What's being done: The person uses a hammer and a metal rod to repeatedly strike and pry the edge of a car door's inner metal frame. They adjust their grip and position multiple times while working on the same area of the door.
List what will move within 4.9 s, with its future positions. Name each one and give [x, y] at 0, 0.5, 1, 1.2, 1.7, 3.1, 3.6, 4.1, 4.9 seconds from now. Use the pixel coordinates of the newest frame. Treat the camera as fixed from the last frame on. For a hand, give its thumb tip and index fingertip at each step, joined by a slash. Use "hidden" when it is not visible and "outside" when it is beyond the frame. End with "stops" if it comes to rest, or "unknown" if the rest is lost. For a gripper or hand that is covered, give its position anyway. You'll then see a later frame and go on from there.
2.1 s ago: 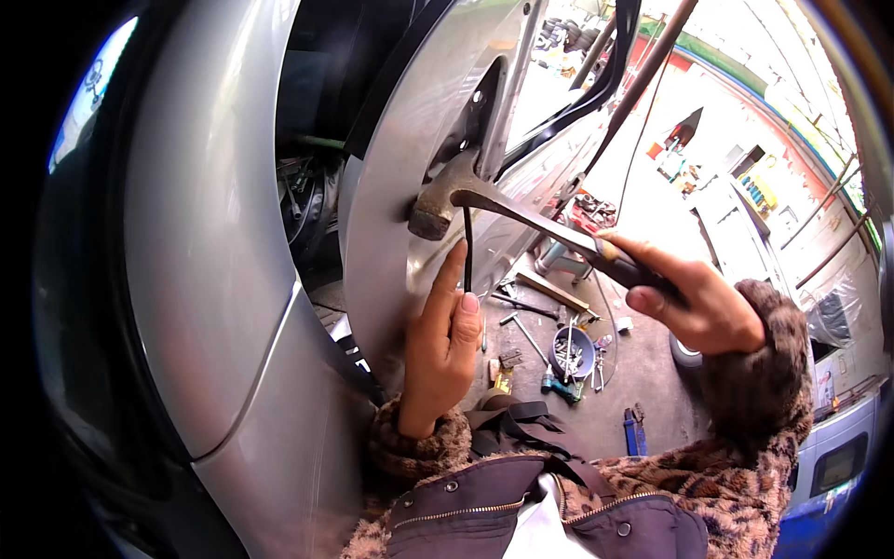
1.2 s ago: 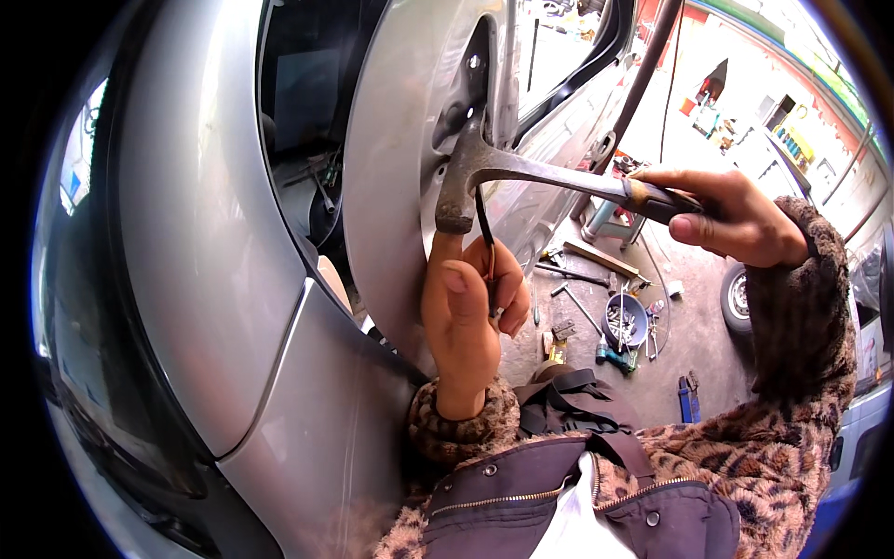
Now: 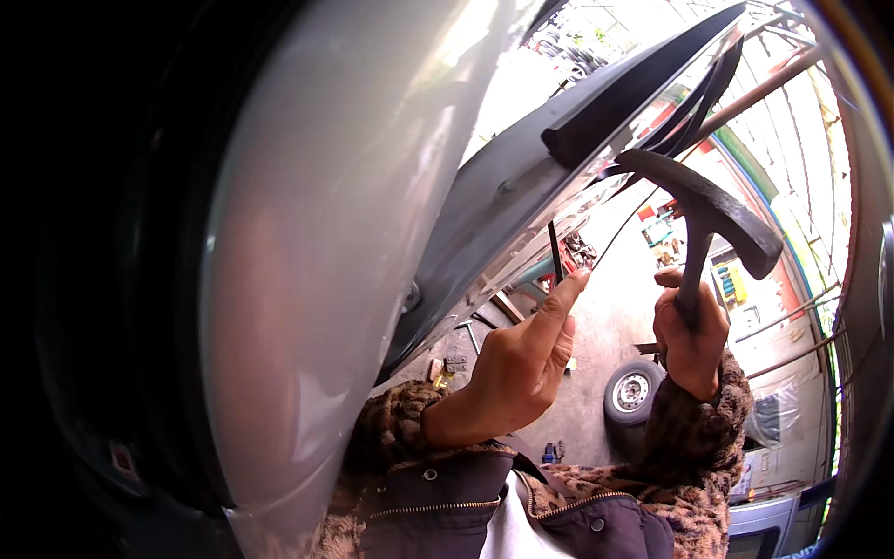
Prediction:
metal hammer with dark grip: [697, 249] [608, 250] [594, 264] [584, 238] [589, 274] [548, 461] [570, 501] [581, 511] [590, 521]
thin black rod with pale end: [556, 254] [542, 254] [538, 253] [534, 261] [530, 266] hidden hidden hidden hidden
left hand: [573, 328]/[577, 265] [543, 313]/[560, 284] [538, 316]/[550, 296] [531, 306]/[551, 295] [528, 308]/[545, 295] unknown
right hand: [665, 302]/[660, 280] [621, 295]/[626, 262] [622, 293]/[628, 271] [619, 283]/[626, 263] [612, 291]/[629, 285] [548, 477]/[541, 458] [579, 499]/[560, 479] [587, 506]/[562, 489] [594, 503]/[569, 495]

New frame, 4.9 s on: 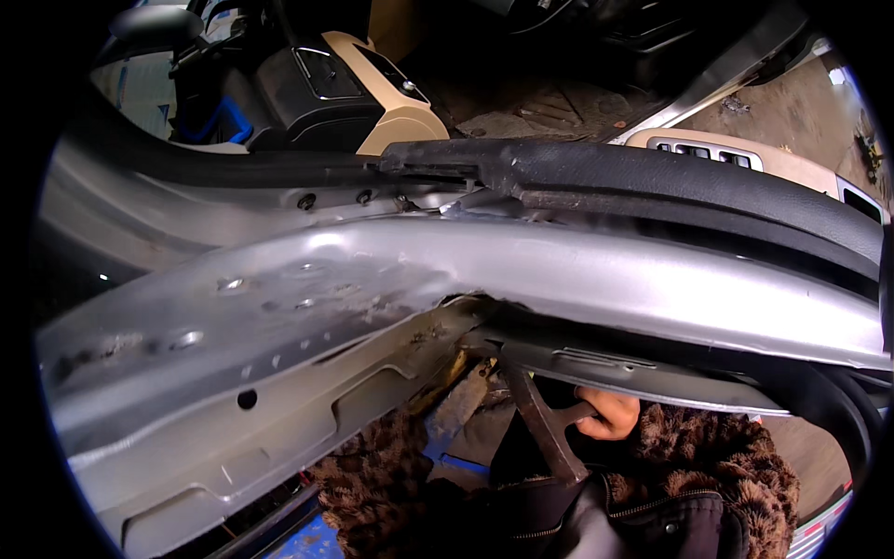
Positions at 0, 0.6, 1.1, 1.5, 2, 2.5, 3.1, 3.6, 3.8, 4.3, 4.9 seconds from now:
metal hammer with dark grip: [556, 419] [562, 397] [662, 336] [658, 296] [682, 236] [661, 196] [658, 224] [621, 197] [612, 193] [579, 224] [565, 202]
thin black rod with pale end: hidden hidden hidden hidden [486, 148] [463, 148] [457, 150] [457, 146] [424, 166] [451, 137] hidden
left hand: [311, 359]/[268, 349] [429, 257]/[393, 191] [522, 158]/[547, 132] [512, 159]/[528, 148] [464, 203]/[474, 186] [433, 219]/[447, 204] [436, 202]/[443, 191] [434, 166]/[439, 172] [457, 180]/[448, 166] [446, 135]/[433, 119] [437, 151]/[442, 152]
right hand: [572, 417]/[578, 394] [573, 408]/[578, 388] [635, 357]/[640, 345] [643, 325]/[655, 311] [640, 295]/[663, 268] [630, 265]/[654, 237] [620, 277]/[646, 260] [599, 234]/[612, 221] [589, 230]/[599, 217] [549, 246]/[548, 235] [548, 233]/[541, 230]

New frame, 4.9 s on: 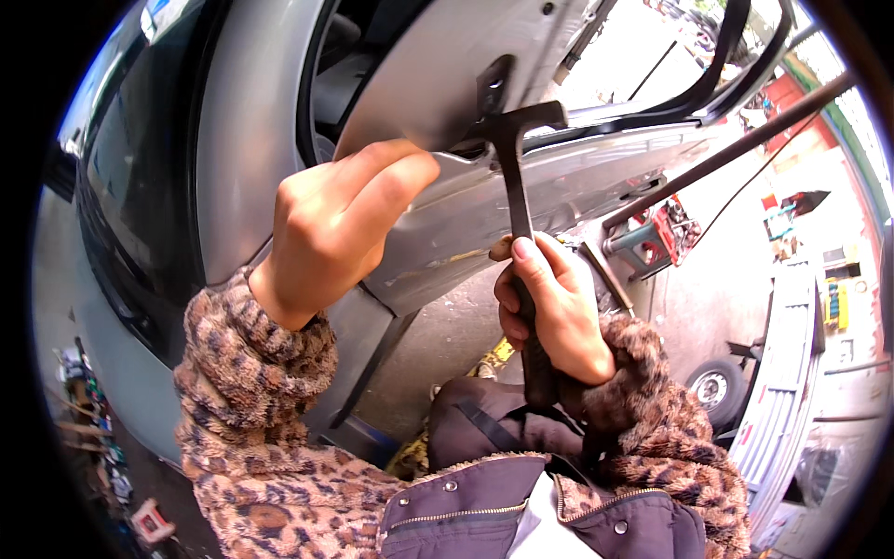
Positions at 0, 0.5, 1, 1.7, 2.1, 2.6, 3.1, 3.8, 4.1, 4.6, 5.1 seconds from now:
metal hammer with dark grip: [518, 210] [579, 168] [586, 186] [515, 195] [485, 196] [527, 147] [570, 267] [553, 271] [561, 271] [522, 163] [540, 149]
thin black rod with pale end: hidden hidden hidden [441, 151] [406, 147] [399, 157] [394, 166] [381, 162] hidden hidden hidden
left hand: [394, 185]/[423, 167] [420, 231]/[432, 195] [431, 236]/[447, 192] [445, 155]/[450, 107] [405, 153]/[421, 113] [374, 160]/[390, 118] [362, 157]/[385, 132] [388, 215]/[385, 160] [374, 177]/[371, 148] [384, 167]/[305, 130] [380, 157]/[331, 113]
right hand: [519, 242]/[497, 258] [593, 236]/[589, 214] [592, 246]/[591, 224] [508, 219]/[506, 244] [479, 215]/[486, 239] [519, 191]/[520, 192] [561, 319]/[557, 297] [547, 321]/[544, 301] [551, 320]/[545, 301] [531, 226]/[531, 199] [557, 218]/[553, 191]

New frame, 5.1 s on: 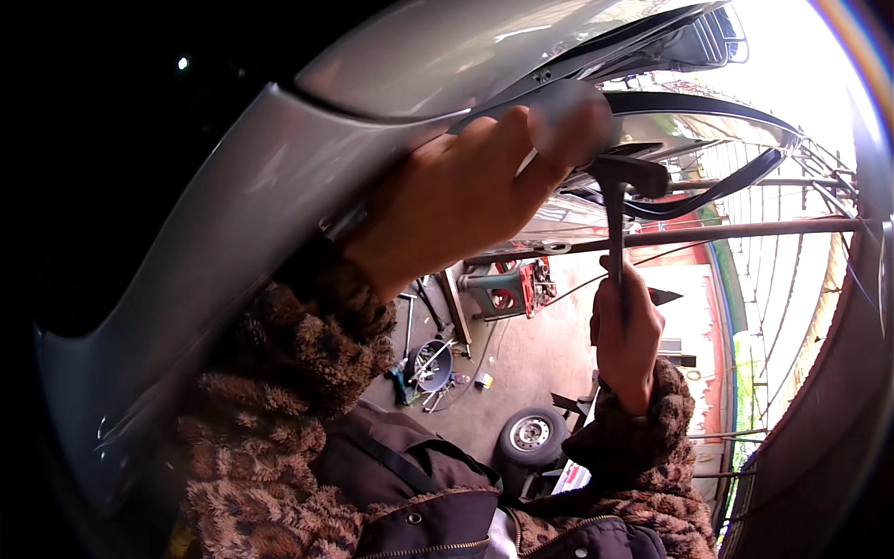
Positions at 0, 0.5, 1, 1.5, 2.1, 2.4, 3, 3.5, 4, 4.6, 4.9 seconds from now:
metal hammer with dark grip: [615, 228] [595, 219] [606, 215] [608, 219] [634, 212] [608, 216] [607, 210] [603, 198] [520, 299] [428, 219] [442, 211]
thin black rod with pale end: hidden hidden hidden hidden hidden hidden hidden hidden [501, 142] [389, 121] [397, 122]
left hand: [522, 152]/[595, 102] [510, 143]/[590, 101] [522, 138]/[597, 100] [514, 137]/[590, 92] [533, 141]/[601, 89] [535, 149]/[602, 95] [527, 139]/[601, 90] [491, 135]/[561, 82] [468, 152]/[508, 73] [371, 142]/[354, 68] [375, 142]/[365, 71]
right hand: [605, 285]/[605, 262] [589, 268]/[590, 253] [599, 266]/[595, 263] [600, 256]/[602, 268] [610, 258]/[607, 270] [604, 260]/[602, 272] [600, 250]/[604, 265] [614, 254]/[611, 266] [507, 316]/[506, 324] [434, 253]/[453, 247] [439, 248]/[459, 246]

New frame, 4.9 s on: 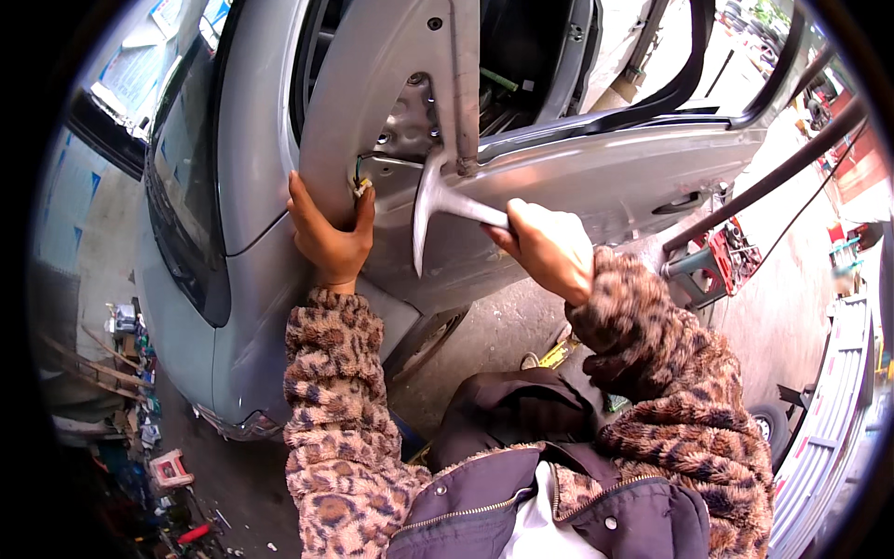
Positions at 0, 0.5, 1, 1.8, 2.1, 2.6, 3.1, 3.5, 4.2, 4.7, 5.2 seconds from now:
metal hammer with dark grip: [469, 210] [445, 231] [439, 244] [495, 197] [493, 192] [516, 228] [489, 217] [486, 210] [520, 231] [486, 212] [553, 216]
thin black rod with pale end: [359, 170] [350, 170] [351, 168] [343, 164] [348, 157] [334, 161] [328, 159] [353, 154] [369, 158] stops
left hand: [369, 189]/[288, 171] [364, 190]/[287, 172] [362, 187]/[284, 168] [358, 184]/[278, 165] [362, 183]/[280, 164] [353, 186]/[273, 167] [349, 186]/[274, 169] [365, 180]/[287, 159] [378, 173]/[301, 150] [376, 173]/[299, 149] [373, 177]/[294, 154]
right hand: [485, 245]/[511, 235] [469, 255]/[493, 246] [459, 250]/[483, 240] [493, 216]/[474, 241] [489, 210]/[461, 242] [473, 214]/[453, 252] [458, 217]/[438, 254] [461, 201]/[445, 237] [487, 217]/[459, 253] [461, 212]/[449, 249] [547, 228]/[563, 218]

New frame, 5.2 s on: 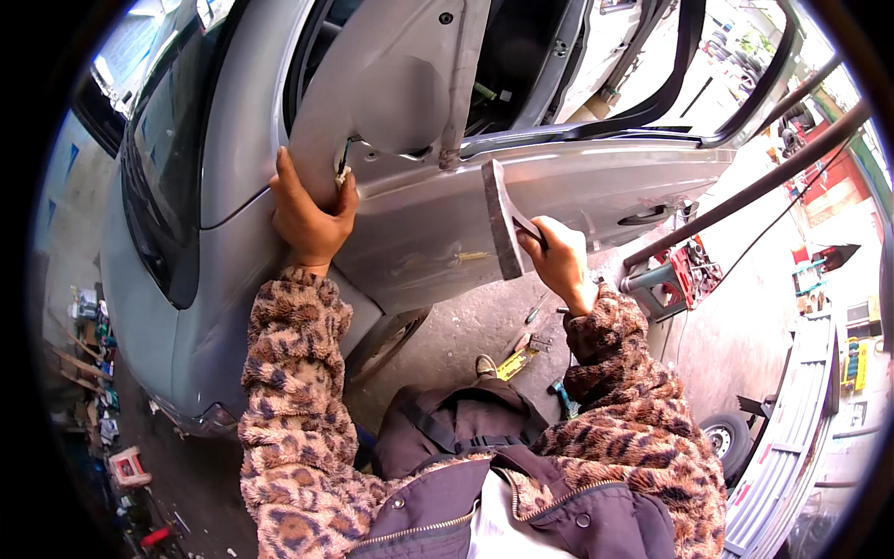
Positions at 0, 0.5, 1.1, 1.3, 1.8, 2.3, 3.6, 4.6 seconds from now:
metal hammer with dark grip: [517, 224] [480, 239] [473, 216] [519, 189] [496, 216] [445, 221] [467, 317] [516, 113]
thin black rod with pale end: [345, 157] [326, 161] [329, 161] [337, 158] [333, 165] [336, 162] hidden hidden
left hand: [350, 174]/[279, 145] [335, 177]/[262, 151] [336, 179]/[263, 151] [338, 178]/[266, 150] [339, 177]/[269, 147] [340, 177]/[270, 148] [345, 141]/[306, 91] [392, 116]/[386, 72]
right hand: [510, 234]/[527, 226] [478, 251]/[490, 235] [472, 225]/[490, 221] [498, 206]/[491, 219] [474, 226]/[450, 252] [438, 228]/[433, 225] [466, 325]/[465, 321] [522, 118]/[495, 148]

